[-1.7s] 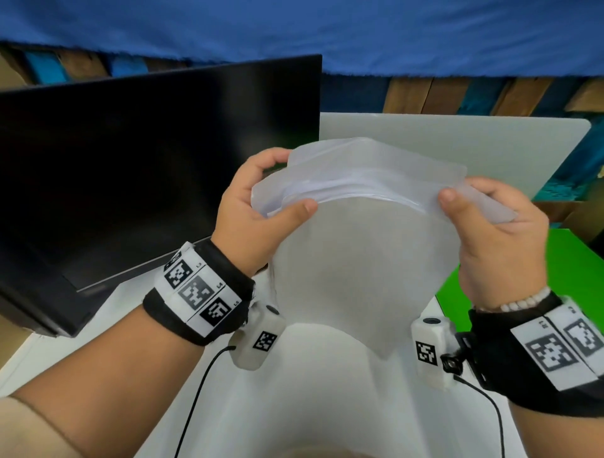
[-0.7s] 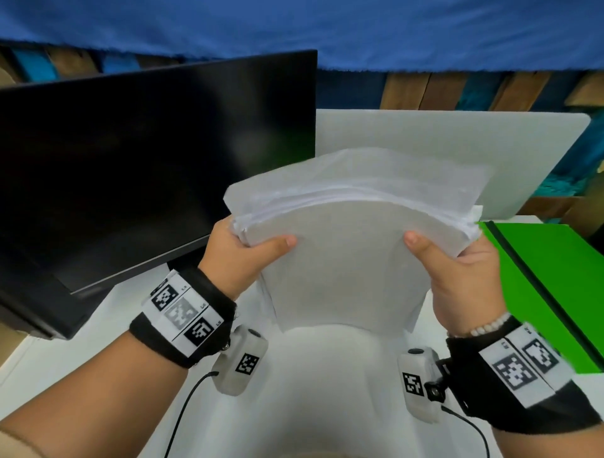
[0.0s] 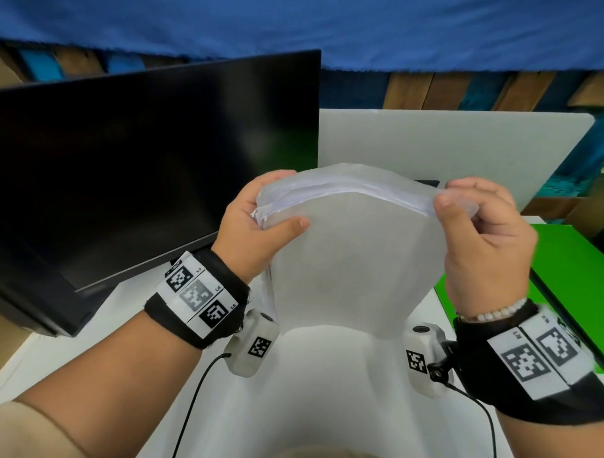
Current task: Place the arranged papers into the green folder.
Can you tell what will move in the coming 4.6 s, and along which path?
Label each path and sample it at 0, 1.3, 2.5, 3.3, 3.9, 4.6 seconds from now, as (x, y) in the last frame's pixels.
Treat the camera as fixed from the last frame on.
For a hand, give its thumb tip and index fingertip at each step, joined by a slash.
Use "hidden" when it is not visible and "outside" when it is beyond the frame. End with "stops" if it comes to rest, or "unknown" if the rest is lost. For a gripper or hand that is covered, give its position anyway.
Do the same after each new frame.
stack of white papers: (349, 253) (345, 279) (353, 273) (346, 283) stops
left hand: (308, 222)/(297, 175) (287, 227)/(269, 209) (302, 234)/(285, 185) (301, 247)/(288, 200) (281, 239)/(284, 238) (274, 210)/(264, 182)
right hand: (443, 194)/(439, 195) (454, 220)/(451, 215) (438, 225)/(461, 203) (409, 264)/(409, 236) (458, 220)/(446, 223) (388, 272)/(393, 252)

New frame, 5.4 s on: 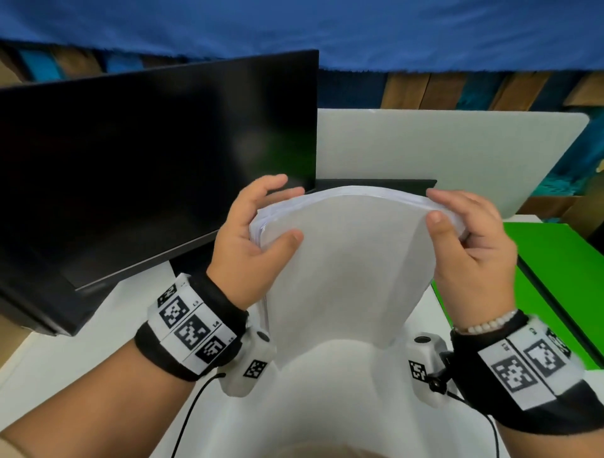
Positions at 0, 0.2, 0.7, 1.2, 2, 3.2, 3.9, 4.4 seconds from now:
stack of white papers: (347, 266) (347, 268) (348, 272) (343, 273) (332, 245) (329, 278) (328, 296) (325, 300)
left hand: (303, 232)/(293, 185) (297, 223)/(296, 210) (295, 225)/(285, 201) (330, 229)/(339, 236) (237, 247)/(237, 236) (242, 229)/(241, 230) (244, 265)/(240, 244) (233, 245)/(239, 247)
right hand: (434, 213)/(434, 189) (440, 209)/(436, 193) (437, 217)/(442, 206) (382, 242)/(399, 172) (424, 263)/(425, 253) (419, 243)/(429, 240) (419, 292)/(414, 267) (425, 262)/(422, 271)

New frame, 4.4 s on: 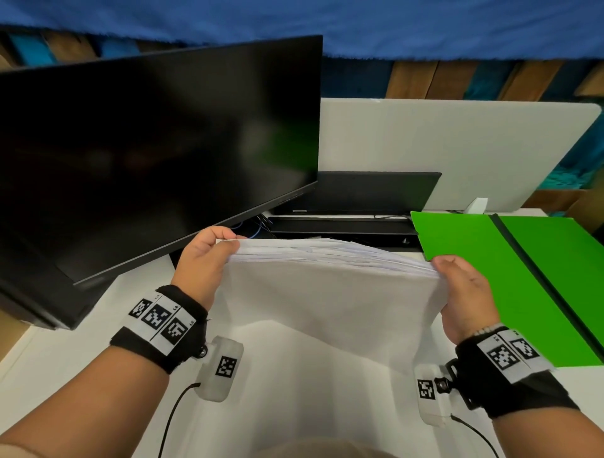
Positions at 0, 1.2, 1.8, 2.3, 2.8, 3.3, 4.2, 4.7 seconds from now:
stack of white papers: (328, 296) (324, 305) (343, 241) (344, 274) (345, 269) (335, 272) (347, 260) (355, 268)
left hand: (234, 239)/(240, 241) (314, 274)/(326, 227) (282, 254)/(284, 244) (283, 255)/(282, 211) (302, 263)/(295, 231) (289, 244)/(290, 222) (316, 283)/(307, 257) (306, 265)/(277, 199)
right hand: (431, 258)/(428, 267) (372, 283)/(382, 278) (412, 247)/(421, 212) (435, 228)/(437, 204) (442, 233)/(429, 207) (414, 234)/(422, 207) (382, 252)/(394, 233) (416, 233)/(435, 214)

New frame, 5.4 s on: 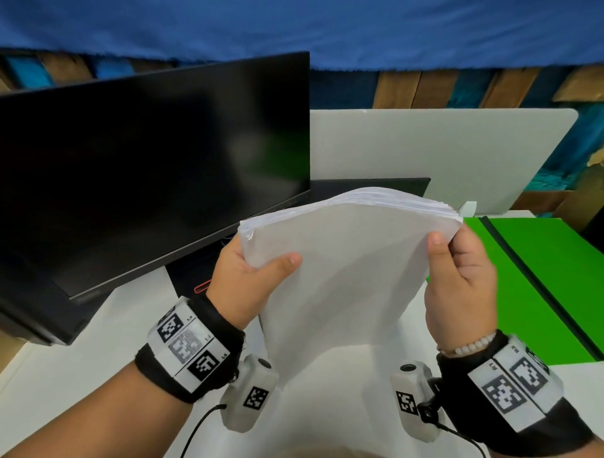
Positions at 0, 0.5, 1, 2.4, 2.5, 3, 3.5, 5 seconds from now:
stack of white papers: (344, 272) (335, 276) (324, 292) (326, 282) (326, 281) (324, 283) (325, 290) (349, 265)
left hand: (302, 261)/(293, 220) (300, 253)/(293, 222) (338, 257)/(347, 248) (234, 249)/(241, 250) (235, 250)/(240, 250) (255, 273)/(244, 257) (236, 248)/(236, 237) (284, 247)/(288, 249)
right hand: (436, 232)/(429, 209) (411, 233)/(412, 221) (361, 247)/(354, 248) (425, 261)/(422, 268) (422, 257)/(420, 264) (409, 288)/(405, 268) (425, 246)/(407, 261) (410, 262)/(419, 250)

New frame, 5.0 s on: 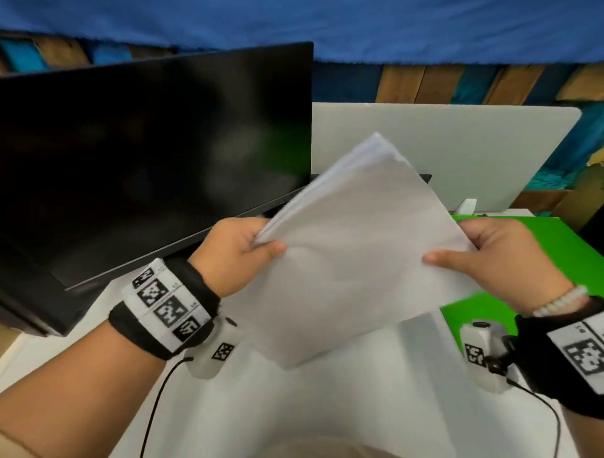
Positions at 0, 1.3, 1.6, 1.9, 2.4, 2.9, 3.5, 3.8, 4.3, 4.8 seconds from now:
stack of white papers: (351, 260) (339, 266) (346, 267) (372, 256) (539, 253) (565, 255) (553, 265) (545, 265) (540, 267) (516, 302)
green folder with black spine: (510, 288) (510, 288) (510, 288) (510, 288) (510, 288) (526, 287) (519, 280) (519, 276) (555, 305) (534, 316)
left hand: (285, 241)/(290, 243) (296, 278)/(293, 261) (307, 287)/(303, 279) (331, 275)/(323, 249) (469, 249)/(446, 241) (465, 283)/(414, 282) (460, 271)/(407, 256) (467, 273)/(404, 249) (440, 286)/(396, 257) (401, 272)/(405, 257)
right hand: (412, 258)/(421, 246) (368, 279)/(372, 268) (363, 286)/(371, 276) (404, 296)/(406, 271) (576, 278)/(582, 268) (598, 270)/outside (584, 277)/(592, 270) (577, 275)/(582, 267) (571, 280)/(577, 271) (554, 313)/(555, 306)

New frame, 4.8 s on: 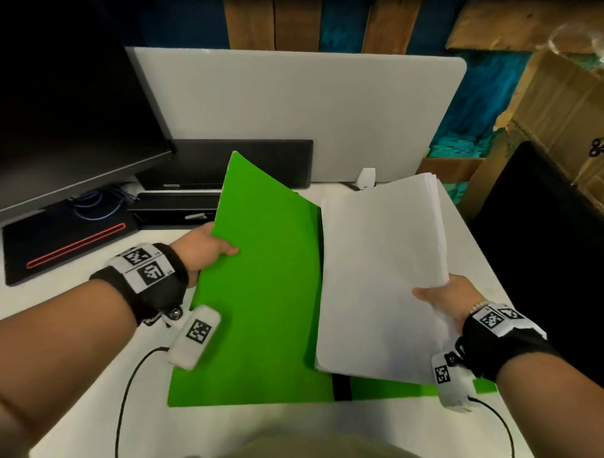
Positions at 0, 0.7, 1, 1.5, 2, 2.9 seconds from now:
stack of white papers: (382, 281) (293, 332) (294, 337) hidden hidden hidden
green folder with black spine: (302, 307) (50, 403) hidden (202, 371) (213, 355) (190, 368)
left hand: (233, 253)/(245, 235) (120, 239)/(124, 248) (172, 243)/(164, 261) (212, 340)/(189, 355) (228, 329)/(212, 332) (230, 329)/(213, 341)
right hand: (411, 293)/(420, 285) (327, 331)/(341, 321) (308, 344)/(338, 330) (375, 342)/(367, 368) (359, 332)/(362, 336) (365, 344)/(371, 362)

